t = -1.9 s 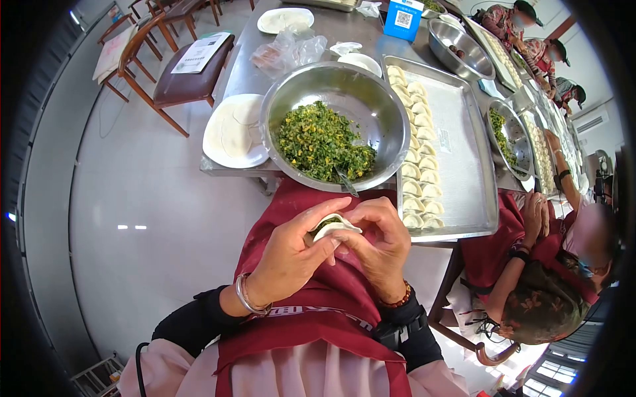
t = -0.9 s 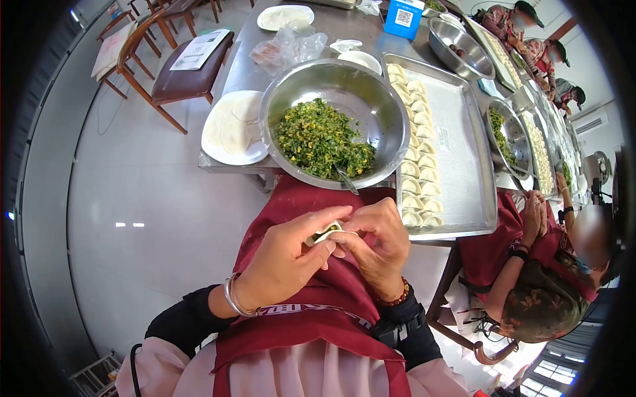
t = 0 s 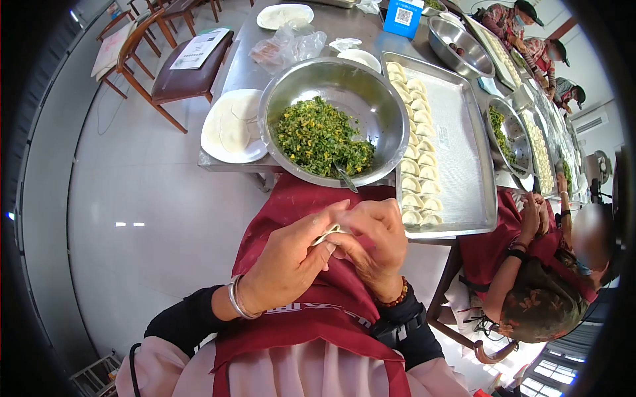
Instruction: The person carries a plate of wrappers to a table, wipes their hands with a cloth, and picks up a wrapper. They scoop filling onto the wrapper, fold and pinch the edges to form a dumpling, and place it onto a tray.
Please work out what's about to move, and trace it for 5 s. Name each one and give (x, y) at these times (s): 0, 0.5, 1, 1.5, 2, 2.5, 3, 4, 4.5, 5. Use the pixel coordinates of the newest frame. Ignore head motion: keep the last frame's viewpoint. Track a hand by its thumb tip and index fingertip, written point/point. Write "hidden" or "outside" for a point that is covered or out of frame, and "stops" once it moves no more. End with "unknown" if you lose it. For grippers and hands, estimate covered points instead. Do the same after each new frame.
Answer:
crescent dumpling with green filling: (328, 234) (328, 235) (330, 234) (324, 239) (328, 243) (330, 248) (330, 246) (339, 207) (299, 93) (312, 47)
left hand: (330, 248)/(341, 211) (332, 247)/(341, 206) (331, 246)/(339, 217) (326, 247)/(331, 203) (324, 247)/(335, 211) (324, 248)/(332, 217) (323, 243)/(336, 215) (333, 209)/(346, 192) (294, 96)/(311, 88) (315, 49)/(319, 46)
right hand: (329, 235)/(344, 225) (328, 238)/(343, 226) (328, 242)/(342, 228) (325, 240)/(333, 227) (326, 239)/(339, 228) (325, 243)/(333, 230) (326, 235)/(337, 224) (339, 192)/(337, 181) (356, 120)/(349, 104) (361, 82)/(370, 49)

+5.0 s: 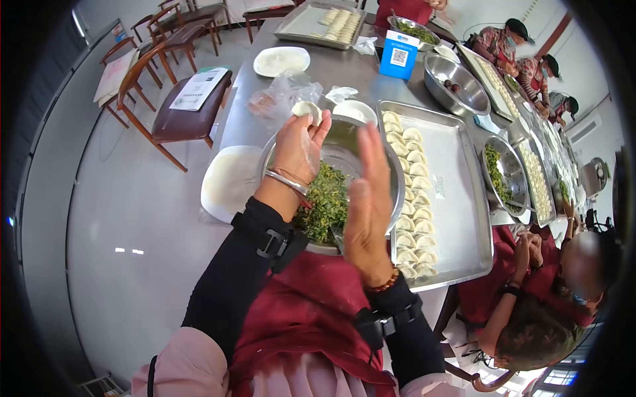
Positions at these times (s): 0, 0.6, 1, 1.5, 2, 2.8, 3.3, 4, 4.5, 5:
crescent dumpling with green filling: (307, 112) (308, 133) (332, 148) (325, 150) (324, 206) (331, 286) (324, 293) (313, 302) (325, 304) (321, 307)
left hand: (310, 116)/(314, 111) (311, 133)/(318, 127) (329, 150)/(336, 141) (331, 153)/(338, 148) (324, 210)/(335, 200) (327, 292)/(333, 270) (327, 302)/(333, 283) (329, 307)/(326, 287) (328, 308)/(328, 290) (333, 312)/(336, 296)
right hand: (354, 179)/(365, 134) (403, 163)/(377, 148) (364, 164)/(343, 159) (398, 153)/(378, 142) (352, 229)/(355, 203) (321, 285)/(317, 278) (315, 296)/(312, 284) (316, 308)/(311, 294) (321, 308)/(317, 294) (321, 308)/(319, 289)

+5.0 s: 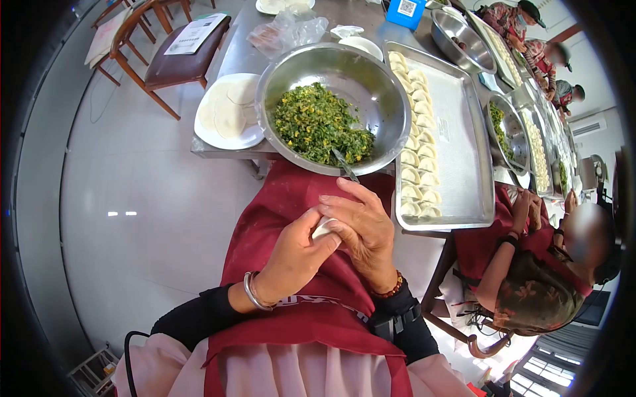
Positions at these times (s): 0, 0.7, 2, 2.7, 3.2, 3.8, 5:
crescent dumpling with green filling: (325, 227) (324, 239) (330, 235) (331, 240) (334, 246) (337, 244) hidden
left hand: (338, 233)/(341, 215) (339, 240)/(342, 226) (340, 243)/(347, 221) (342, 245)/(349, 229) (340, 253)/(346, 236) (345, 254)/(353, 237) (372, 233)/(390, 215)
right hand: (325, 229)/(324, 205) (325, 237)/(326, 221) (335, 238)/(340, 212) (333, 244)/(337, 216) (335, 247)/(334, 237) (343, 248)/(346, 239) (432, 163)/(422, 156)

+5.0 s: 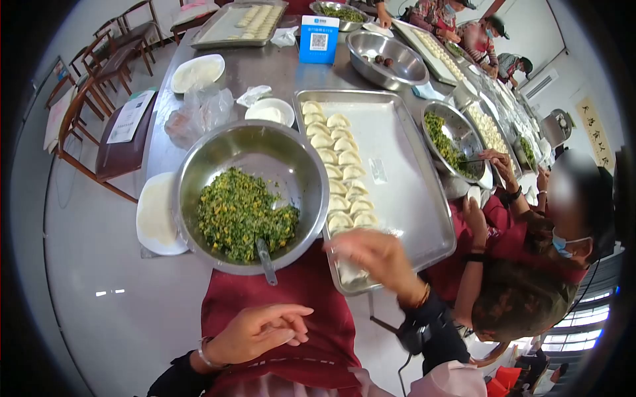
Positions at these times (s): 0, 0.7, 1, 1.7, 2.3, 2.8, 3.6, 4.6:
round dumpling wrapper: hidden hidden hidden (158, 226) (161, 231) (144, 241) (211, 306) (219, 282)
left hand: (291, 333)/(308, 310) (162, 230)/(171, 215) (164, 229)/(172, 214) (134, 218)/(135, 210) (155, 224)/(151, 219) (135, 233)/(136, 229) (195, 292)/(206, 281) (179, 264)/(220, 249)
right hand: (341, 251)/(330, 243) (332, 109)/(327, 103) (333, 107)/(328, 103) (355, 117)/(350, 108) (370, 256)/(365, 245) (260, 288)/(238, 269) (226, 298)/(230, 287) (238, 268)/(232, 253)

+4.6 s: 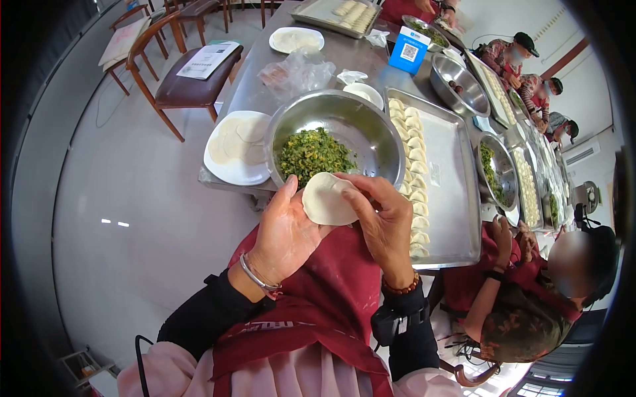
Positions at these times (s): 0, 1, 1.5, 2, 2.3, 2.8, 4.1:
round dumpling wrapper: (330, 199) (284, 180) (285, 182) (297, 179) (312, 180) (298, 192) (296, 209)
flat metal filling spatula: hidden (365, 146) (362, 152) (368, 155) (357, 173) (333, 197) (310, 222)
left hand: (292, 174)/(337, 173) (281, 173)/(289, 168) (285, 173)/(291, 169) (289, 167)/(306, 165) (294, 160)/(317, 158) (278, 174)/(303, 169) (278, 194)/(305, 191)
right hand: (349, 193)/(347, 180) (384, 140)/(376, 141) (374, 142)/(363, 148) (393, 147)/(378, 150) (379, 168)/(362, 169) (349, 218)/(348, 201) (326, 258)/(321, 243)

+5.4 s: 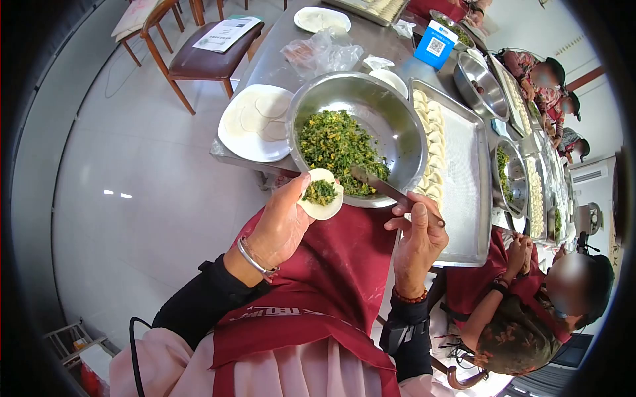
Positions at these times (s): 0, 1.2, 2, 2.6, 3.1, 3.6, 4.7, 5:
round dumpling wrapper: (320, 195) (319, 210) (320, 205) (349, 213) (353, 251) (353, 251) (359, 249) (359, 247)
flat metal filling spatula: (390, 191) (354, 210) (364, 205) (373, 200) stops
left hand: (303, 175)/(330, 175) (306, 195)/(333, 195) (306, 187)/(328, 187) (337, 197)/(359, 193) (351, 233)/(370, 228) (362, 264)/(370, 247) (365, 260)/(372, 229) (369, 261)/(375, 230)
right hand: (421, 204)/(409, 194) (392, 199)/(377, 199) (373, 197)/(373, 190) (375, 246)/(389, 220) (356, 263)/(362, 250) (364, 254)/(370, 241) (378, 253)/(385, 239) (371, 253)/(377, 246)

